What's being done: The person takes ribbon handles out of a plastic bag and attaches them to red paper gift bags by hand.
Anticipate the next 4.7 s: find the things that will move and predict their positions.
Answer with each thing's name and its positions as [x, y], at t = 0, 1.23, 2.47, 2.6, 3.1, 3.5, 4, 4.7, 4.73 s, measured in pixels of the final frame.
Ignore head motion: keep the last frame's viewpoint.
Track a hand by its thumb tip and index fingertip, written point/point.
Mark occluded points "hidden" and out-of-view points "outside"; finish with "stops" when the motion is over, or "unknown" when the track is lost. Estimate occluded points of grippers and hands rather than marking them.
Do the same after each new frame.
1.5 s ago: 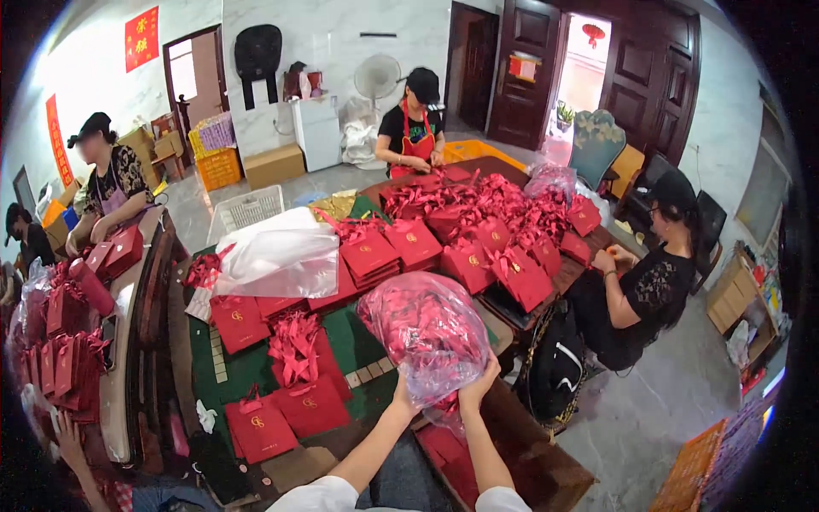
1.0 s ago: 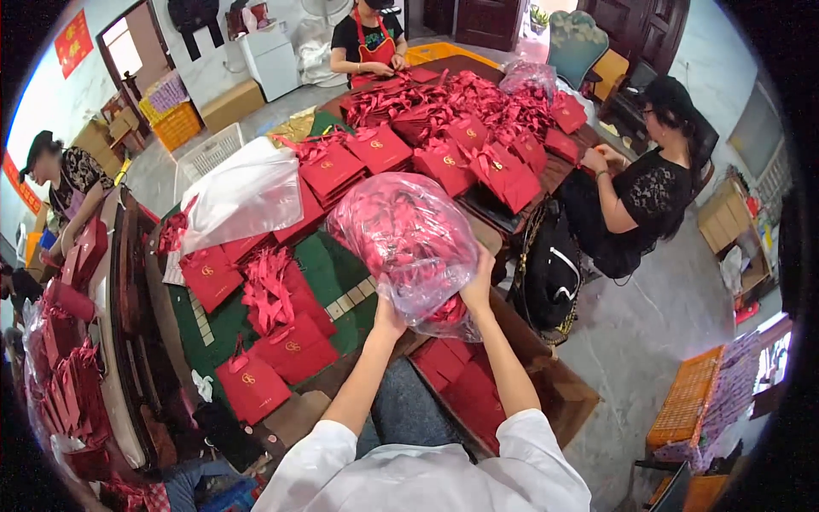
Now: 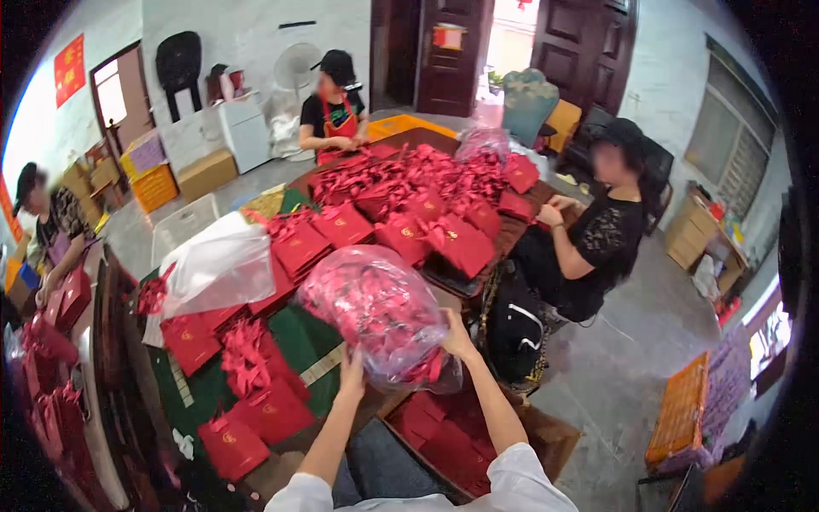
left hand: [357, 343]/[350, 339] [337, 328]/[345, 328] [350, 329]/[330, 325] [343, 331]/[321, 324] [357, 347]/[357, 340] [358, 396]/[338, 382] [265, 476]/[258, 470] [278, 474]/[244, 451] [279, 473]/[245, 450]
right hand: [429, 331]/[439, 307] [435, 323]/[439, 308] [435, 319]/[437, 305] [430, 316]/[431, 302] [469, 343]/[452, 333] [481, 366]/[477, 359] [348, 451]/[345, 446] [291, 428]/[283, 404] [291, 426]/[282, 402]

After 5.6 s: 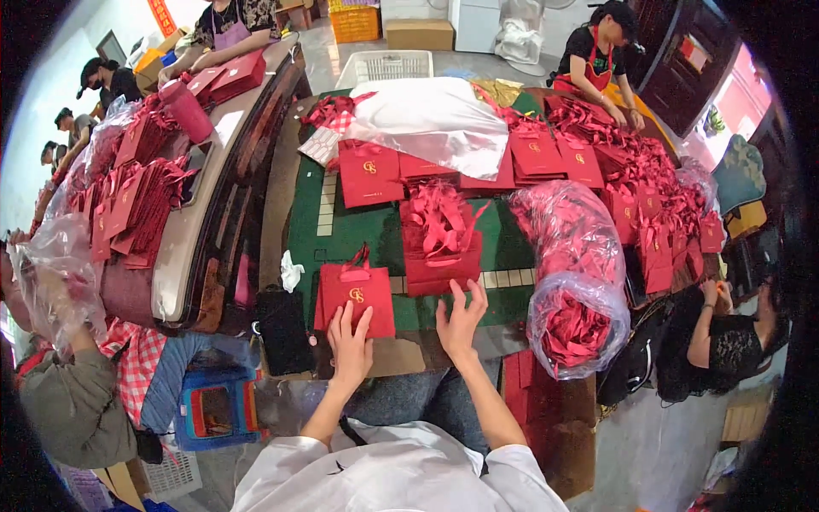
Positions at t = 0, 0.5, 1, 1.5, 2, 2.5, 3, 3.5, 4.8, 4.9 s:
red paper gift bag: [356, 301] [349, 299] [377, 322] [437, 352] [422, 355] [420, 348] [423, 349] [425, 350] [419, 352] [419, 352]
red ribbon handle: hidden hidden hidden hidden hidden hidden hidden hidden [500, 404] [478, 393]
left hand: [366, 342]/[370, 309] [352, 335]/[360, 312] [353, 349]/[345, 332] [399, 371]/[399, 356] [395, 372]/[392, 359] [392, 367]/[382, 349] [394, 366]/[384, 347] [400, 370]/[397, 353] [492, 355]/[501, 355] [458, 355]/[464, 352]
right hand: [443, 303]/[455, 280] [443, 296]/[455, 273] [429, 344]/[431, 328] [463, 346]/[460, 336] [467, 357]/[472, 348] [563, 379]/[558, 368] [565, 373]/[562, 368] [562, 375]/[562, 368] [535, 396]/[529, 396] [508, 374]/[504, 370]

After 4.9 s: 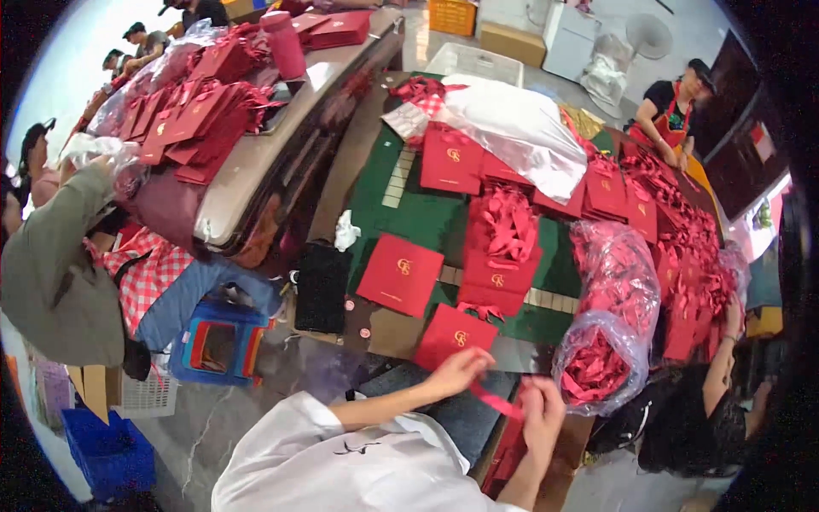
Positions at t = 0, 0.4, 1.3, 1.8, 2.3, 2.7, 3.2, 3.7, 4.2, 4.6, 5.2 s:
red ribbon handle: [495, 401] [446, 332] [459, 334] stops
crumpled white tissue: [346, 230] [346, 230] [404, 284] [476, 404] outside hidden hidden hidden [420, 360] [339, 276] [349, 242]
left hand: [486, 359]/[491, 358] [412, 315]/[410, 295] [386, 282]/[399, 273] [450, 388]/[461, 375] outside outside outside outside [415, 367]/[409, 359] [325, 268]/[323, 269] [341, 254]/[338, 238]
right hand: [531, 390]/[528, 385] [486, 327]/[489, 315] [463, 344]/[472, 322] [478, 399]/[498, 393] outside outside outside outside [426, 370]/[425, 358] [435, 390]/[435, 381] [470, 337]/[477, 329]

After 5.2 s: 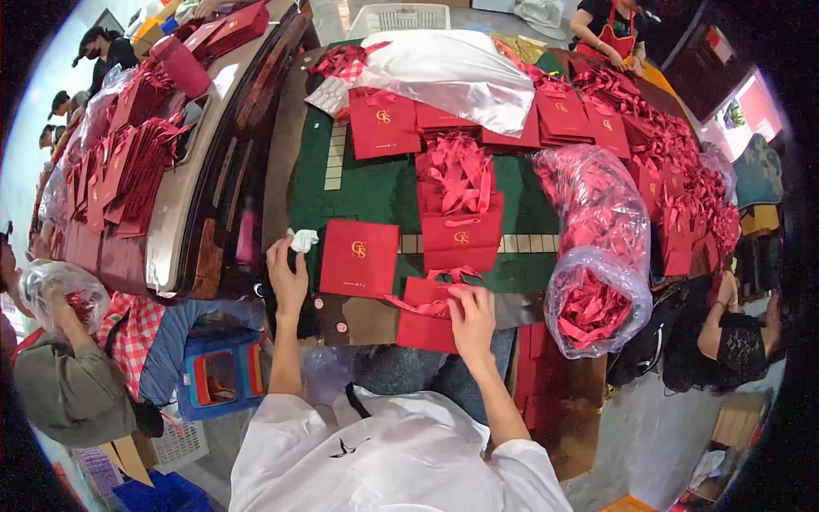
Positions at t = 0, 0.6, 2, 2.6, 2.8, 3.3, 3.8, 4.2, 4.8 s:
red paper gift bag: [431, 316] [438, 312] [445, 323] [443, 321] [443, 321] [447, 325] [443, 330] stops
red ribbon handle: [430, 307] [466, 321] [456, 308] [458, 309] [457, 308] [457, 308] [461, 329] stops
crumpled white tissue: [302, 239] [297, 221] stops
left hand: [298, 254]/[290, 239] [444, 341]/[448, 308] [445, 314]/[452, 296] [448, 314]/[458, 305] [447, 314]/[456, 306] [444, 319]/[447, 308] [452, 334]/[457, 330] [457, 337]/[457, 332] [451, 334]/[454, 331]
right hand: [452, 303]/[456, 293] [494, 315]/[495, 313] [464, 312]/[468, 311] [460, 315]/[465, 316] [458, 314]/[465, 314] [466, 314]/[469, 309] [469, 330]/[466, 322] [465, 326]/[469, 324] [465, 328]/[463, 325]

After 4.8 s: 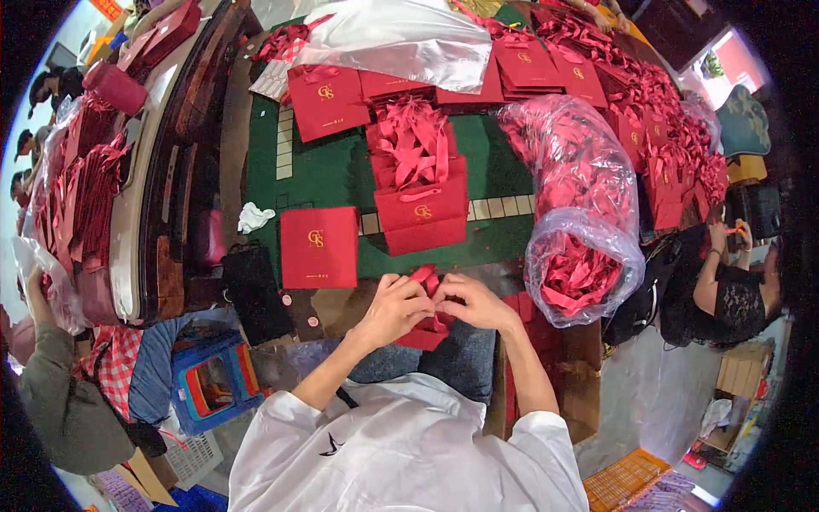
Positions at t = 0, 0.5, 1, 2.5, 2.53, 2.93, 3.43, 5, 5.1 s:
red paper gift bag: [421, 319] [425, 308] [425, 300] [418, 297] [419, 297] [422, 304] stops
red ribbon handle: [435, 317] [442, 301] [463, 294] [425, 290] [424, 289] [414, 286] stops
left hand: [427, 315]/[429, 312] [432, 295]/[427, 289] [433, 271]/[430, 263] [399, 293]/[396, 271] [396, 290]/[393, 267] [398, 293]/[397, 277] [400, 291]/[403, 287] stops
right hand: [441, 308]/[439, 304] [466, 279]/[462, 269] [480, 315]/[486, 310] [428, 316]/[430, 307] [426, 313]/[428, 304] [416, 291]/[419, 286] [417, 294]/[421, 291] stops

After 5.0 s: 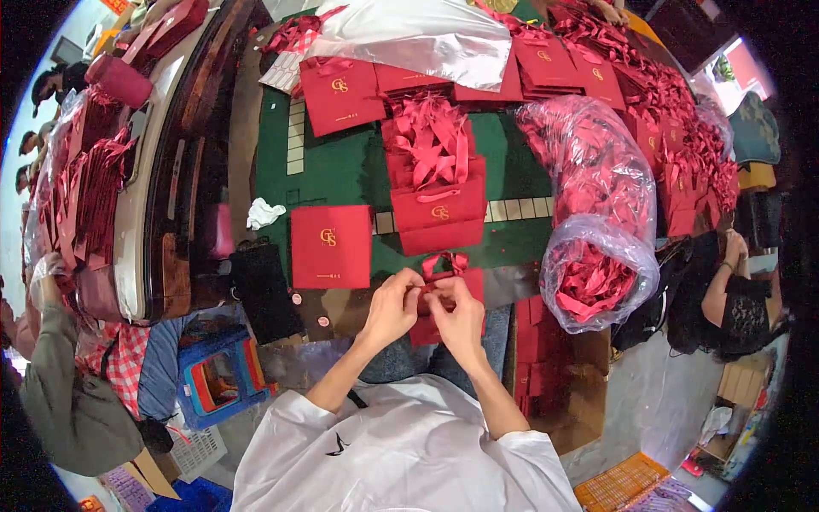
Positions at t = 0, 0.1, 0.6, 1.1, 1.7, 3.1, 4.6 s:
red paper gift bag: [439, 307] [440, 307] [443, 312] [447, 315] [446, 318] [450, 314] [476, 215]
red ribbon handle: [430, 291] [431, 289] [441, 313] [453, 316] [448, 308] [451, 310] [498, 181]
left hand: [416, 289]/[416, 282] [418, 291]/[417, 282] [430, 301]/[429, 295] [434, 302]/[437, 298] [434, 277]/[420, 267] [451, 283]/[450, 275] [443, 233]/[433, 203]
right hand: [432, 295]/[438, 292] [434, 297]/[439, 293] [447, 288]/[455, 286] [447, 279]/[444, 278] [453, 277]/[462, 273] [465, 276]/[463, 272] [536, 225]/[515, 212]

